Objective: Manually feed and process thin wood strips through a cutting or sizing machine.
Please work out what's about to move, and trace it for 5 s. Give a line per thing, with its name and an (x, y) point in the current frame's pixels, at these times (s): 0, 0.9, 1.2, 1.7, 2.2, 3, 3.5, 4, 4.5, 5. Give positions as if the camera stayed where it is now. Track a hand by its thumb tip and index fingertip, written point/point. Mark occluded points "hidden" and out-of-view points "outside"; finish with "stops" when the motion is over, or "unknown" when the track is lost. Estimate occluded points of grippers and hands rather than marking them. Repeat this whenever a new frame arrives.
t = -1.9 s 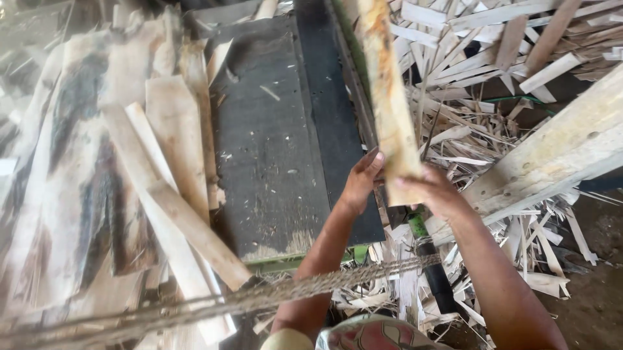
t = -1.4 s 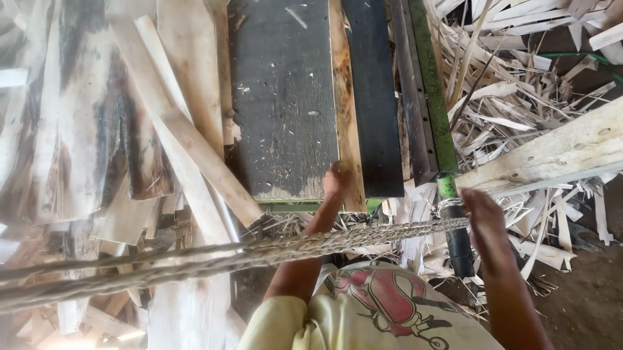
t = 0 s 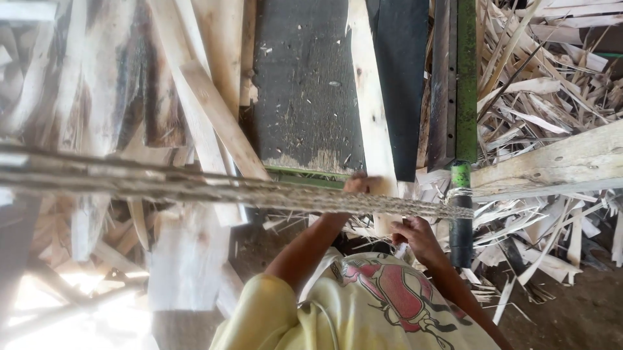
narrow wood strip with knots: (370, 102) (13, 321) hidden hidden hidden hidden hidden hidden hidden hidden
bunch of narrow pale wood strips: (200, 97) (200, 97) (200, 97) (200, 97) (211, 90) (217, 91) (226, 88) (202, 79) (22, 127) hidden
left hand: (364, 177)/(369, 172) (61, 344)/(74, 319) (156, 324)/(165, 320) (224, 182)/(189, 180) (239, 168)/(193, 149) (225, 159)/(232, 162) (236, 159)/(245, 166) (235, 162)/(245, 160) (169, 227)/(199, 203) (136, 228)/(115, 224)
right hand: (394, 225)/(392, 228) (256, 251)/(246, 242) (238, 294)/(231, 282) (291, 232)/(291, 216) (252, 152)/(263, 126) (224, 148)/(240, 121) (243, 141)/(268, 118) (235, 157)/(242, 138) (3, 166)/(10, 131) (121, 209)/(121, 205)

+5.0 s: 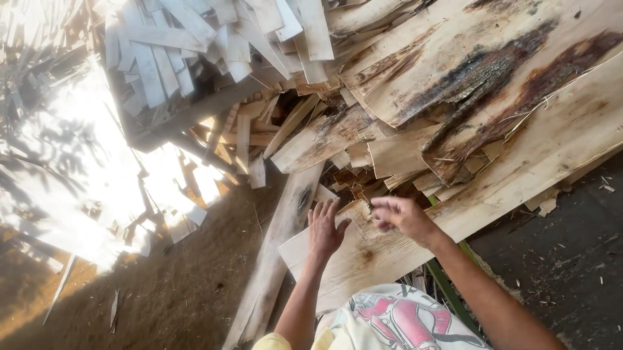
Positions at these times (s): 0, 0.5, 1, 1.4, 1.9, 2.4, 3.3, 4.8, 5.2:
wide pale veneer sheet with a curved notch: (540, 146) (517, 162) (527, 172) (570, 187) outside outside outside outside (609, 339)
left hand: (351, 217)/(340, 197) (349, 221)/(342, 222) (372, 212)/(364, 214) (436, 222)/(427, 227) outside/(505, 344) outside/(512, 347) outside outside outside
right hand: (380, 210)/(373, 201) (414, 259)/(409, 260) (443, 251)/(447, 240) (546, 270)/(554, 263) outside outside outside outside outside

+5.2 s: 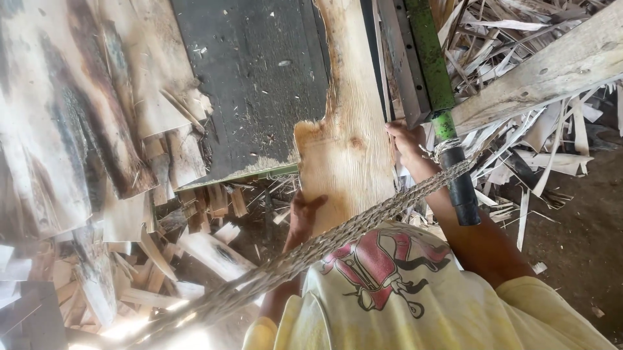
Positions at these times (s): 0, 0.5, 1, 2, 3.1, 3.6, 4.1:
wide pale veneer sheet with a curved notch: (352, 83) (350, 68) (345, 50) (325, 50) (335, 67) (337, 76) (336, 73)
green cutter blade lever with black handle: (428, 58) (428, 58) (428, 58) (428, 58) (410, 40) (389, 46) (378, 57)
left hand: (326, 197)/(318, 188) (323, 190)/(314, 180) (370, 109)/(336, 91) (333, 107)/(309, 85) (347, 143)/(336, 120) (352, 155)/(335, 135) (350, 145)/(334, 125)
right hand: (387, 124)/(387, 126) (410, 166)/(400, 168) (377, 194)/(378, 175) (394, 197)/(407, 191) (479, 160)/(459, 158) (451, 191)/(460, 153) (437, 185)/(449, 158)

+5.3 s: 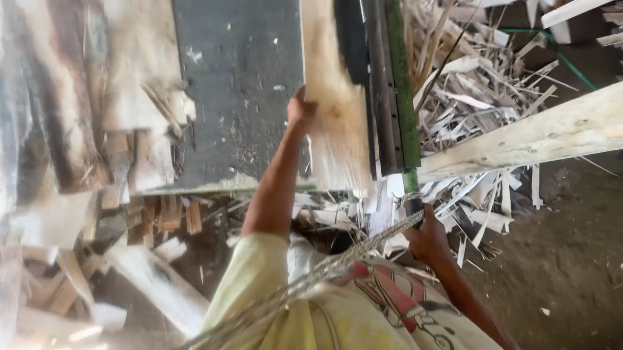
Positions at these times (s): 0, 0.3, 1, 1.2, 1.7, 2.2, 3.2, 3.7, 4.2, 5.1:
wide pale veneer sheet with a curved notch: (326, 58) (304, 75) (235, 135) (228, 150) (192, 182) (192, 184) (73, 182) (54, 234) (68, 225) (111, 201)
green cutter blade lever with black handle: (399, 97) (398, 89) (381, 112) (381, 112) (381, 112) (381, 112) (381, 112) (381, 112) hidden hidden
left hand: (312, 105)/(307, 86) (293, 144)/(291, 127) (214, 218)/(206, 197) (186, 272)/(184, 262) (162, 210)/(165, 214) (137, 255)/(139, 266) (64, 236)/(72, 241) outside/(2, 292) (9, 213)/outside (97, 176)/(66, 164)
right hand: (407, 230)/(417, 211) (404, 235)/(418, 215) (387, 219)/(380, 216) (294, 206)/(296, 196) (213, 217)/(219, 208) (257, 148)/(256, 149) (229, 274)/(231, 261) (144, 151)/(126, 97) (134, 205)/(167, 199) (235, 260)/(226, 231)

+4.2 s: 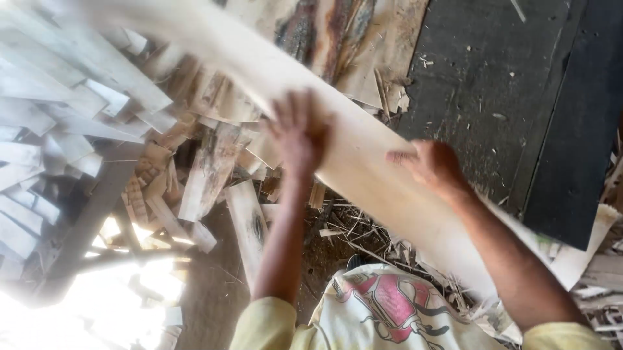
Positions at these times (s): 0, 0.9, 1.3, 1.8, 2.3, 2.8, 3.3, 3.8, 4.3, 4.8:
wide pale veneer sheet with a curved notch: (346, 146) (349, 143) (365, 134) (368, 132) (378, 134) (378, 131) (270, 154) (25, 340) hidden hidden
left hand: (326, 117)/(301, 90) (342, 119)/(325, 100) (354, 110)/(337, 105) (383, 130)/(344, 127) (356, 126)/(363, 132) (366, 150)/(357, 146) (320, 226)/(312, 211) outside (278, 293)/(284, 297) (296, 198)/(296, 192)
right hand: (391, 155)/(416, 164) (427, 244)/(427, 215) (433, 227)/(432, 213) (430, 226)/(435, 209) (462, 229)/(483, 215) (467, 211)/(477, 204) (378, 198)/(383, 184) (129, 321)/(129, 292) (288, 223)/(287, 215) (352, 211)/(353, 203)

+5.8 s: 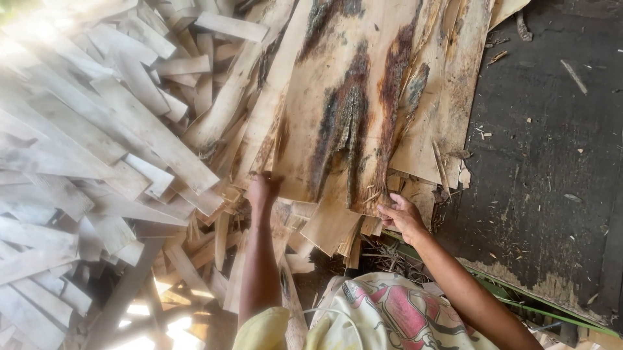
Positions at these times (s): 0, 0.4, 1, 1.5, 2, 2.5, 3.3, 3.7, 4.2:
wide veneer sheet with dark bark patches: (350, 63) (370, 80) (397, 86) (548, 108) (600, 213) outside outside outside outside
left hand: (282, 177)/(276, 176) (311, 214)/(315, 211) (348, 220)/(345, 219) (403, 237)/(401, 232) (439, 289)/(436, 277) (474, 305)/(471, 277) outside/(520, 335) (538, 337)/(528, 320) (500, 314)/(495, 293)
right hand: (380, 207)/(390, 195) (431, 241)/(433, 221) (432, 210)/(444, 204) (531, 273)/(526, 266) (525, 332)/(529, 325) outside/(576, 347) outside outside outside

